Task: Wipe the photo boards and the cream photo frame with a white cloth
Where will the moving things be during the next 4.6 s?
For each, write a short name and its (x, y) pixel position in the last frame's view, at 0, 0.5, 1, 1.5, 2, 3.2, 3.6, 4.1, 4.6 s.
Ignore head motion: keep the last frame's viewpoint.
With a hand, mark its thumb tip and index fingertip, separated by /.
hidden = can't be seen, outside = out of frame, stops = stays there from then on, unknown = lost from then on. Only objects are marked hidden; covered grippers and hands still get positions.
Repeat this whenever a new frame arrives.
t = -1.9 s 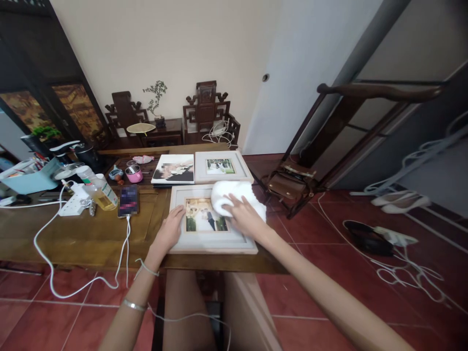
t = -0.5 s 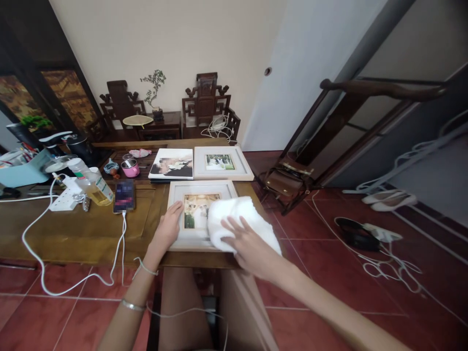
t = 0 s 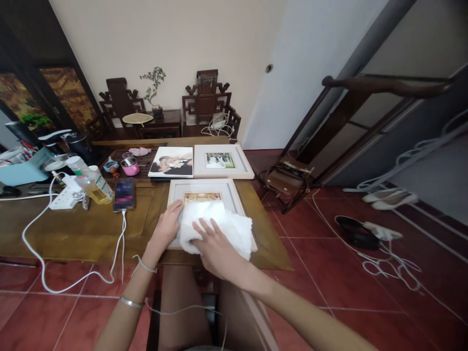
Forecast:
white cloth: (216, 228) (235, 197) (206, 220) (245, 211) (198, 188) (232, 186) (242, 229) (231, 219) (225, 220)
left hand: (175, 217)/(185, 204) (178, 214)/(185, 200) (175, 208)/(177, 195) (173, 220)/(185, 204) stops
right hand: (203, 252)/(192, 243) (231, 216)/(219, 207) (200, 245)/(187, 239) (248, 234)/(230, 228) (191, 204)/(180, 200) (238, 199)/(223, 195) (247, 253)/(225, 248) (235, 240)/(227, 239) (235, 212)/(245, 203)

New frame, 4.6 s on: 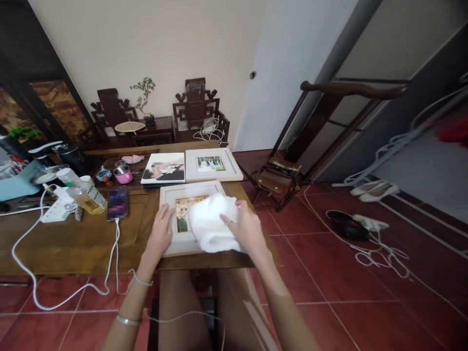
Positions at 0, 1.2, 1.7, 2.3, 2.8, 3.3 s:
white cloth: (216, 222) (240, 227) (238, 230) (249, 225) (239, 229) (243, 226)
cream frame with golden-toned wedding photo: (194, 214) (194, 214) (193, 215) (194, 218) (143, 189) (225, 156)
left hand: (166, 224)/(176, 209) (167, 223)/(175, 210) (165, 223)/(173, 210) (169, 222)/(160, 217) (113, 199)/(102, 191) (185, 158)/(193, 163)
right hand: (224, 214)/(234, 204) (256, 219)/(250, 214) (254, 238)/(257, 241) (266, 228)/(267, 222) (256, 223)/(265, 219) (268, 173)/(267, 168)

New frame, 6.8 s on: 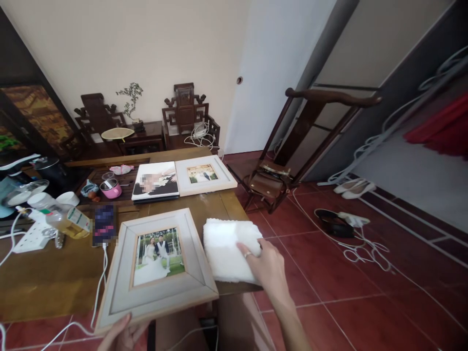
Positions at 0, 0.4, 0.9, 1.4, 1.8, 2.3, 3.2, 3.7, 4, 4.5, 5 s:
white cloth: (233, 250) (233, 242) (241, 245) (252, 232) (265, 229) (227, 235) (215, 207) (228, 246) (216, 206) (217, 218) (219, 215)
cream frame with green garden wedding photo: (157, 257) (159, 256) (159, 258) (171, 254) (179, 244) (188, 243) (193, 237) stops
left hand: (133, 313)/(133, 306) (135, 311)/(135, 291) (136, 312)/(135, 289) (149, 305)/(149, 287) (161, 290)/(155, 279) (163, 286)/(169, 298) (160, 248)/(171, 232) (162, 244)/(169, 228) (161, 245)/(169, 227) (159, 238)/(167, 221) (162, 237)/(168, 222)
right hand: (242, 243)/(252, 242) (243, 235)/(252, 236) (236, 280)/(233, 278) (280, 223)/(274, 220) (266, 224)/(271, 214) (238, 257)/(222, 255) (218, 217)/(203, 212) (238, 264)/(215, 251) (214, 220)/(203, 210) (221, 236)/(205, 227) (219, 230)/(207, 220)

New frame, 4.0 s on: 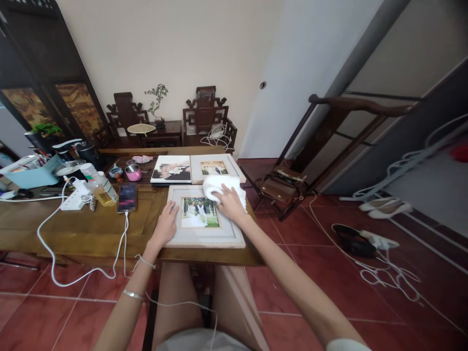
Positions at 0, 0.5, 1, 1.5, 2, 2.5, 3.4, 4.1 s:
white cloth: (224, 190) (224, 199) (226, 197) (234, 225) (223, 230) (191, 189) (238, 223) (239, 241)
right hand: (221, 205)/(212, 196) (226, 218)/(212, 210) (224, 213)/(215, 205) (232, 245)/(218, 236) (218, 251)/(205, 243) (196, 203)/(182, 197) (242, 242)/(224, 233) (243, 264)/(219, 253)

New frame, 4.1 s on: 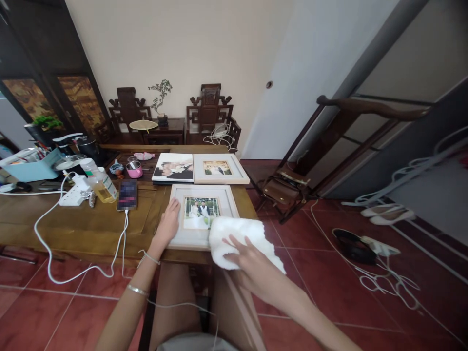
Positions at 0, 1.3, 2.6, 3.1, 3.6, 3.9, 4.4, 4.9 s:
white cloth: (241, 244) (227, 191) (226, 236) (218, 199) (227, 225) (215, 228) (219, 193) (211, 227)
left hand: (172, 217)/(183, 204) (171, 216)/(182, 204) (173, 215)/(182, 203) (173, 215)/(182, 203) (174, 213)/(182, 203) (174, 214)/(182, 202) (178, 210)/(182, 199) (179, 210)/(182, 201)
right hand: (246, 268)/(221, 255) (218, 204)/(208, 195) (233, 257)/(209, 251) (202, 210)/(194, 203) (217, 247)/(201, 239) (206, 249)/(192, 242) (210, 207)/(200, 198) (199, 247)/(189, 242)

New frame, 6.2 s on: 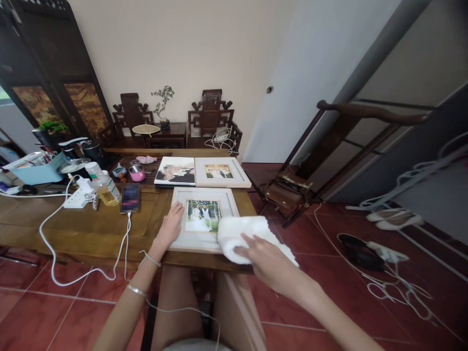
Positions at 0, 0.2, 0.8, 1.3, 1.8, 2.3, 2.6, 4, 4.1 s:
white cloth: (249, 239) (241, 216) (246, 237) (230, 188) (233, 242) (226, 192) (230, 236) (223, 195) (222, 194)
right hand: (262, 260)/(232, 249) (248, 231)/(226, 221) (251, 257)/(227, 247) (228, 202)/(216, 192) (241, 265)/(215, 257) (222, 205)/(210, 197) (231, 257)/(210, 249) (219, 210)/(205, 203) (218, 208)/(204, 201)

